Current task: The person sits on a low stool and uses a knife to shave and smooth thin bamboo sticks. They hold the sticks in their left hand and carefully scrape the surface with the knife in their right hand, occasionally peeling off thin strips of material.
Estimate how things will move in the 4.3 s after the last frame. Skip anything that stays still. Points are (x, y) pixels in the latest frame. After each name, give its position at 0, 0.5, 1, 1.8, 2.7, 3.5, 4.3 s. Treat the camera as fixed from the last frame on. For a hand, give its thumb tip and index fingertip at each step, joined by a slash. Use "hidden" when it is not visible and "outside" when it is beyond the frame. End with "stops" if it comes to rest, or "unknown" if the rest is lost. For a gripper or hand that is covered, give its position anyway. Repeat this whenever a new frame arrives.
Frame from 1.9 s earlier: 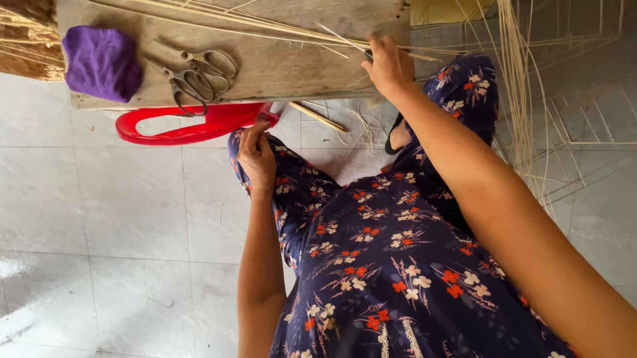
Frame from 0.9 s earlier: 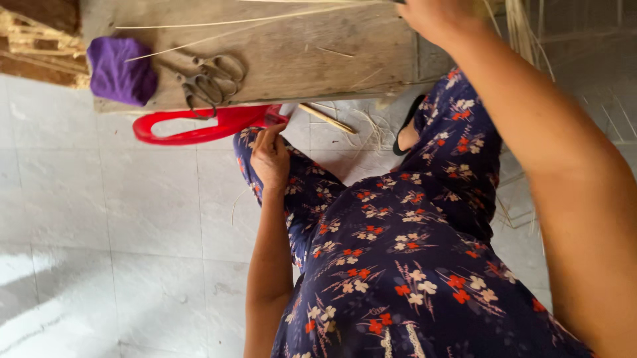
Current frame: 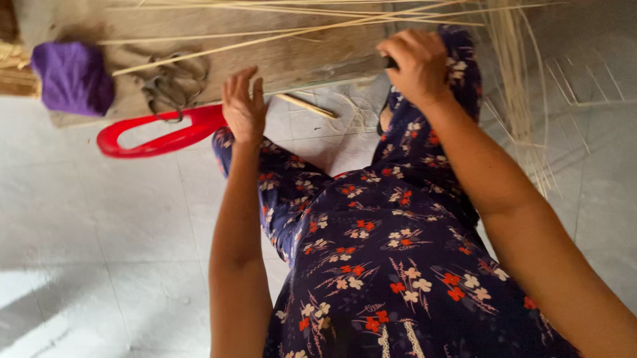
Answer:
black-handled knife: (384, 63) (378, 66) (375, 63) (370, 59) outside outside outside
thin bamboo stick: (289, 35) (310, 37) (310, 36) (259, 130) (338, 48) (342, 62) (224, 81)
left hand: (258, 82)/(253, 70) (270, 44)/(269, 39) (266, 44)/(268, 44) (260, 140)/(263, 137) (319, 149)/(327, 146) (271, 177)/(277, 170) (217, 195)/(217, 186)
right hand: (389, 55)/(383, 51) (392, 61)/(394, 51) (386, 57)/(388, 50) (363, 64)/(360, 58) (338, 6)/(343, 19) outside outside

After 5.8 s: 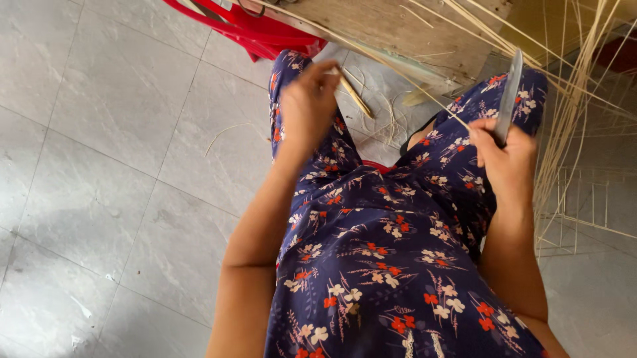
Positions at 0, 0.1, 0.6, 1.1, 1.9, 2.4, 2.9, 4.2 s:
black-handled knife: (505, 114) (493, 104) (501, 106) (464, 125) (452, 134) (451, 133) (449, 129) (443, 125)
thin bamboo stick: (383, 62) (376, 58) (350, 135) (347, 151) (333, 155) (323, 154) (324, 153) (394, 96)
left hand: (337, 76)/(335, 62) (374, 107)/(386, 87) (415, 82)/(416, 61) (430, 111)/(439, 82) (432, 119)/(436, 88) (429, 117)/(436, 88) (426, 112)/(434, 87) (418, 95)/(425, 81)
right hand: (475, 131)/(473, 126) (463, 117)/(465, 112) (538, 103)/(476, 99) (480, 132)/(464, 72) (468, 138)/(453, 86) (468, 137)/(452, 88) (465, 129)/(449, 85) (455, 112)/(429, 71)

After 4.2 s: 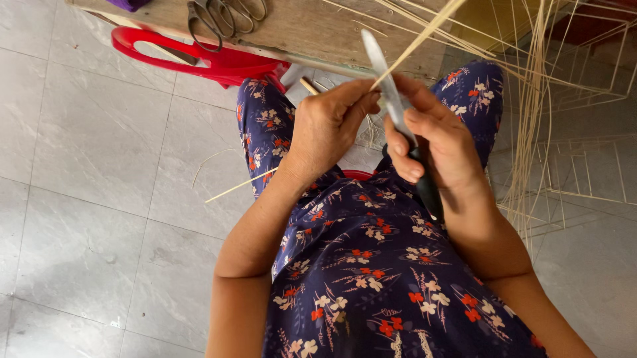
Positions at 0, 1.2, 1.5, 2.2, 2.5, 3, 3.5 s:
black-handled knife: (401, 124) (418, 106) (409, 108) (406, 100) (422, 90) (423, 88) (407, 90)
thin bamboo stick: (353, 103) (369, 82) (367, 83) (376, 68) (379, 73) (392, 63) (387, 55)
left hand: (375, 99)/(380, 85) (369, 91)/(373, 79) (371, 95)/(374, 70) (384, 72)/(386, 65) (381, 80)/(386, 73) (393, 72)/(397, 63) (391, 65)/(392, 61)
right hand: (408, 111)/(380, 76) (430, 91)/(406, 48) (418, 90)/(393, 52) (415, 79)/(389, 47) (433, 67)/(410, 28) (433, 64)/(412, 27) (414, 70)/(391, 37)

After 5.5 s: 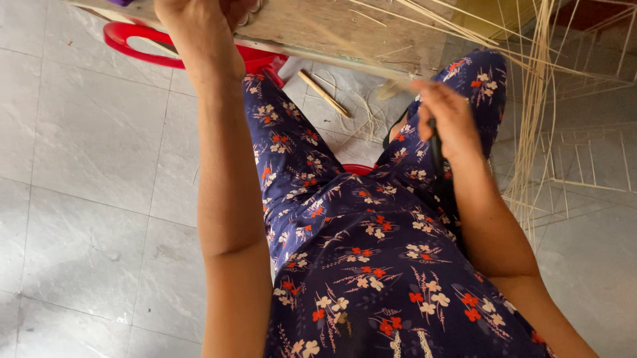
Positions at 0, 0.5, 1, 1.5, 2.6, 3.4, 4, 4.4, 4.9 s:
black-handled knife: (430, 117) (447, 107) outside (596, 198) (597, 146) (509, 101) (503, 78) (589, 28) (573, 29)
thin bamboo stick: (333, 50) (417, 77) outside (600, 123) hidden hidden hidden hidden hidden
thin bamboo stick: hidden hidden hidden hidden outside outside (385, 82) (449, 64) (389, 50)
left hand: outside (410, 49)/(420, 45) (432, 47)/(441, 38) (370, 62)/(375, 57) (345, 10)/outside outside (364, 98)/(363, 89) (269, 146)/(274, 145) (240, 161)/(246, 159)
right hand: (426, 92)/(415, 89) (429, 114)/(419, 107) outside (576, 189)/(576, 191) (574, 137)/(577, 125) (485, 94)/(476, 85) (517, 29)/(506, 34) (558, 14)/(554, 20) (568, 2)/(542, 2)

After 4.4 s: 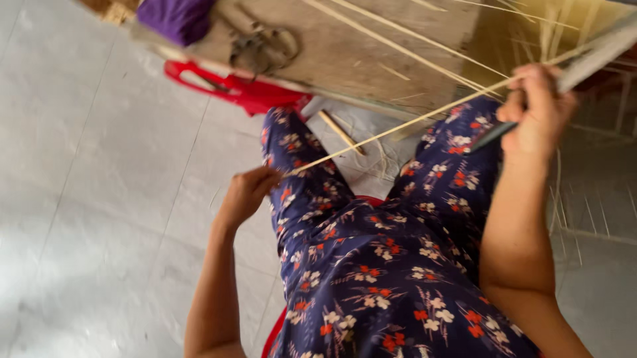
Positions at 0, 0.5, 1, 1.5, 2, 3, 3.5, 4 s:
black-handled knife: (557, 87) (542, 88) (379, 168) (367, 167) (373, 170) (405, 156) (389, 162) (435, 144)
thin bamboo stick: (438, 111) (386, 96) (318, 114) (374, 136) (367, 151) (365, 160) (361, 157) (379, 155)
left hand: (274, 176)/(278, 176) (245, 190)/(251, 188) (274, 183)/(280, 180) (281, 204)/(283, 205) (316, 191)/(322, 188) (326, 192)/(334, 186) (339, 178)/(347, 171) (314, 192)/(323, 189)
right hand: (531, 75)/(527, 79) (536, 66)/(515, 65) (375, 173)/(364, 142) (362, 170)/(349, 144) (368, 175)/(356, 151) (400, 157)/(392, 136) (383, 164)/(376, 140) (431, 146)/(426, 128)

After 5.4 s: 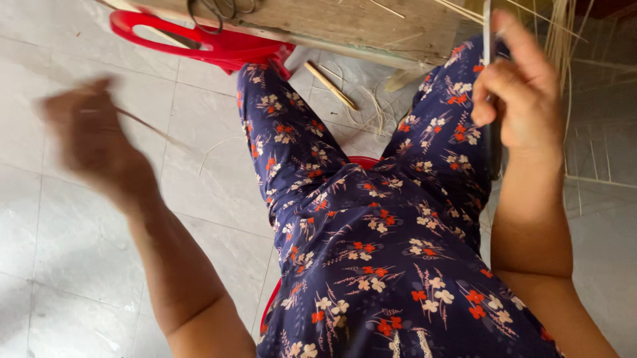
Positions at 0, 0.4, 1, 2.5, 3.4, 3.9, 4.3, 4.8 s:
black-handled knife: (489, 70) (404, 115) (370, 117) (386, 120) (393, 118) (434, 94) (402, 115) (431, 95)
thin bamboo stick: (99, 101) (204, 98) (325, 94) (339, 125) (337, 135) (338, 134) (331, 139) (314, 149)
right hand: (489, 69)/(494, 20) (398, 112)/(380, 94) (363, 113)/(344, 77) (381, 120)/(368, 92) (391, 118)/(380, 89) (430, 96)/(425, 67) (398, 116)/(388, 92) (422, 99)/(416, 73)

